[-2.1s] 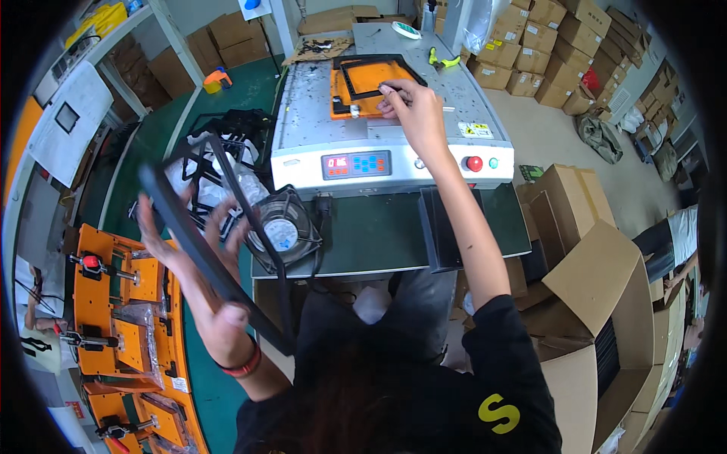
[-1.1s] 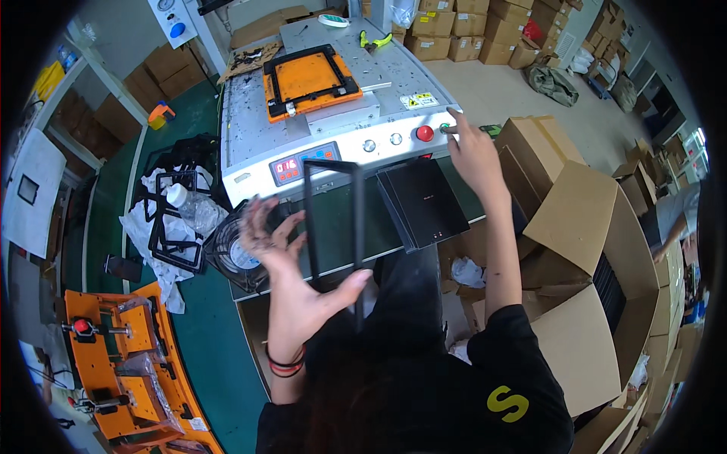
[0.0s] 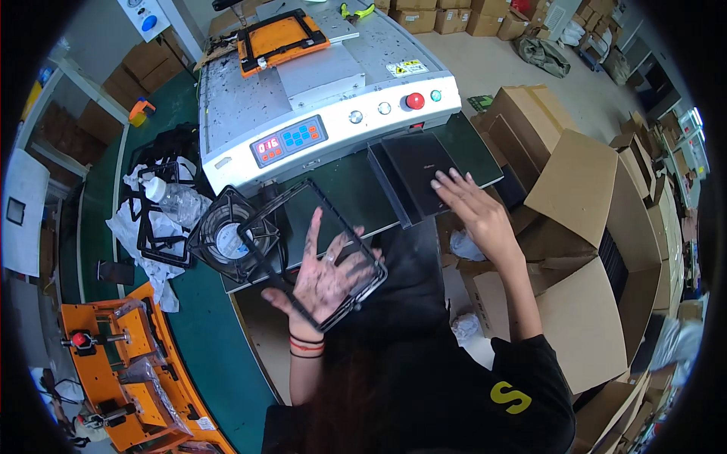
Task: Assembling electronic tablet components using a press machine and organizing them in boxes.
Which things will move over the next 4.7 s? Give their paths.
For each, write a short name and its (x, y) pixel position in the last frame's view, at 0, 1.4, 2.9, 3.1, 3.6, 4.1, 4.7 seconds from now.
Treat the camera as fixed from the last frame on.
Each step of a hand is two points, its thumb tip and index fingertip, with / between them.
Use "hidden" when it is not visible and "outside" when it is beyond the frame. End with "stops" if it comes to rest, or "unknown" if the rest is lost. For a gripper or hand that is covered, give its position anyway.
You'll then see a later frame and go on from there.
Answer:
black plastic tablet frame: (312, 254) (340, 249) (208, 381) (197, 381) (177, 387) stops
black tablet back panel: (423, 173) (342, 248) (204, 384) (193, 384) (175, 388) (173, 405) hidden
red-handled toggle clamp lever: (82, 417) (82, 417) (82, 417) (82, 417) (82, 417) (82, 417) (92, 398)
left hand: (257, 295)/(322, 213) (289, 273)/(328, 228) (197, 436)/(199, 401) (195, 442)/(196, 414) (228, 451)/(226, 435) (98, 435)/(101, 434) (80, 390)/(94, 383)
right hand: (456, 208)/(438, 185) (385, 305)/(361, 264) (250, 375)/(236, 371) (228, 373)/(217, 372) (186, 390)/(181, 387) (194, 397)/(187, 395) (213, 388)/(209, 387)

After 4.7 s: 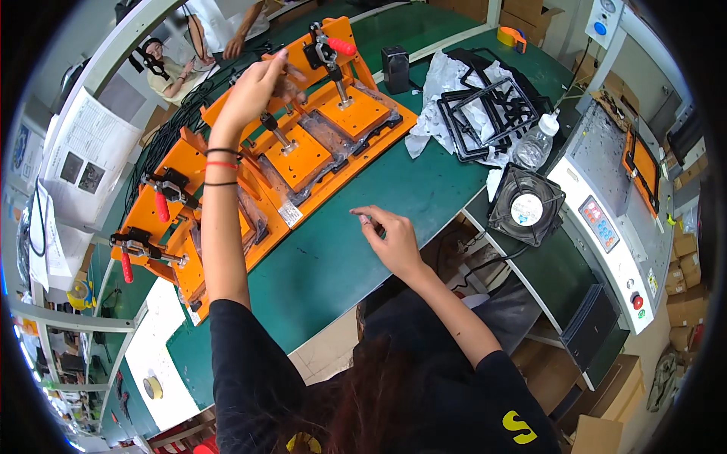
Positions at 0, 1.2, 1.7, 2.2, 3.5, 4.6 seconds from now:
black plastic tablet frame: hidden outside outside hidden (554, 292) (550, 274)
red-handled toggle clamp lever: (276, 70) hidden hidden hidden (273, 98) (273, 98)
left hand: (278, 52)/(289, 70) (531, 251)/(535, 245) (553, 286)/(564, 276) (562, 329)/(578, 307) (558, 272)/(582, 277) (545, 238)/(570, 254)
right hand: (362, 219)/(357, 213) outside outside (549, 400)/(566, 384) (508, 303)/(520, 294) (510, 307)/(523, 297)

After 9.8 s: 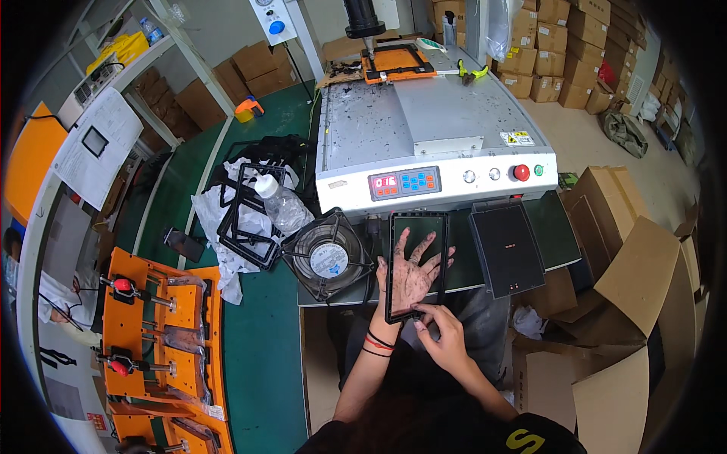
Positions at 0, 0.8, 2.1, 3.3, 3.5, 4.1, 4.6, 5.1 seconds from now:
black plastic tablet frame: (398, 61) (398, 61) hidden (380, 80) (391, 83) (399, 82) (304, 216) (282, 295)
black plastic tablet frame: (417, 267) (416, 266) (409, 257) (496, 305) (508, 296) (517, 264) (487, 75) (415, 91)
right hand: (418, 324)/(419, 307) (417, 324)/(418, 307) (418, 331)/(420, 307) (491, 368)/(492, 359) (494, 362)/(499, 353) (499, 337)/(507, 324) (477, 144)/(474, 126) (418, 119)/(418, 109)

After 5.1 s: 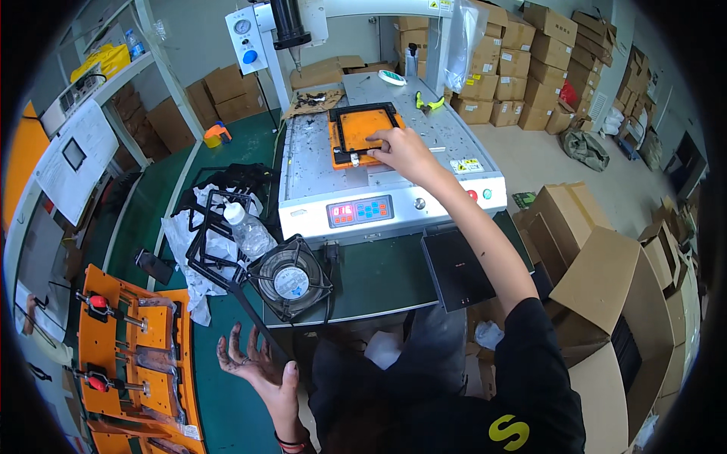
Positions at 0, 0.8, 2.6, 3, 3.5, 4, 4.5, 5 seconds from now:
black plastic tablet frame: (250, 312) (366, 311) (366, 323) (358, 327) (358, 327) (357, 326) (366, 324) (367, 324)
black tablet back panel: (460, 267) (460, 267) (431, 278) (376, 314) (371, 315) (367, 315) (367, 320) (370, 325)
left hand: (290, 361)/(220, 336) (381, 357)/(303, 299) (323, 339)/(379, 299) (321, 342)/(369, 314) (327, 347)/(366, 318) (322, 342)/(367, 313) (313, 336)/(368, 305) (335, 333)/(388, 293)
right hand: (373, 151)/(373, 142) (492, 214)/(497, 186) (481, 299)/(477, 281) (405, 343)/(402, 337) (399, 344)/(396, 339) (398, 343)/(391, 334) (393, 362)/(374, 335) (397, 380)/(378, 351)

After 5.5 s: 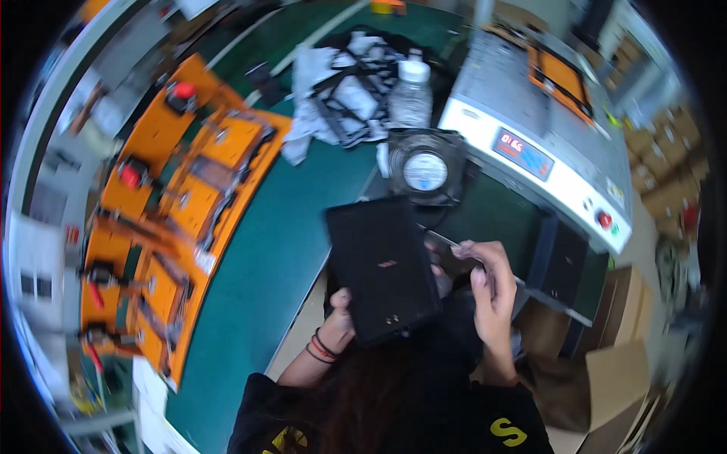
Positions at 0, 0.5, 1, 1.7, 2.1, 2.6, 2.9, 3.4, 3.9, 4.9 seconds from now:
black plastic tablet frame: (383, 269) (237, 314) (220, 287) (179, 307) (177, 295) (173, 300) (174, 300) (174, 305) (174, 305) hidden
black tablet back panel: (384, 267) (255, 304) (236, 277) (189, 300) (182, 292) (173, 297) (174, 297) hidden hidden hidden
red-handled toggle clamp lever: (97, 296) (97, 296) (97, 296) (75, 256) (76, 247) (66, 257) (69, 253) (88, 299) hidden hidden
left hand: (348, 290)/(414, 238) (250, 353)/(243, 269) (128, 291)/(91, 311) (65, 222)/(70, 220) (60, 224)/(67, 217) (60, 226)/(67, 223) (55, 229)/(58, 226) (51, 270)/(71, 243) (95, 261)/(92, 257) (494, 234)/(499, 215)
right hand: (472, 269)/(467, 250) (329, 311)/(317, 298) (287, 280)/(277, 271) (216, 313)/(206, 305) (192, 317)/(184, 307) (183, 315)/(178, 306) (186, 321)/(176, 306) (222, 309)/(213, 300) (226, 308)/(216, 302) (593, 426)/(588, 431)

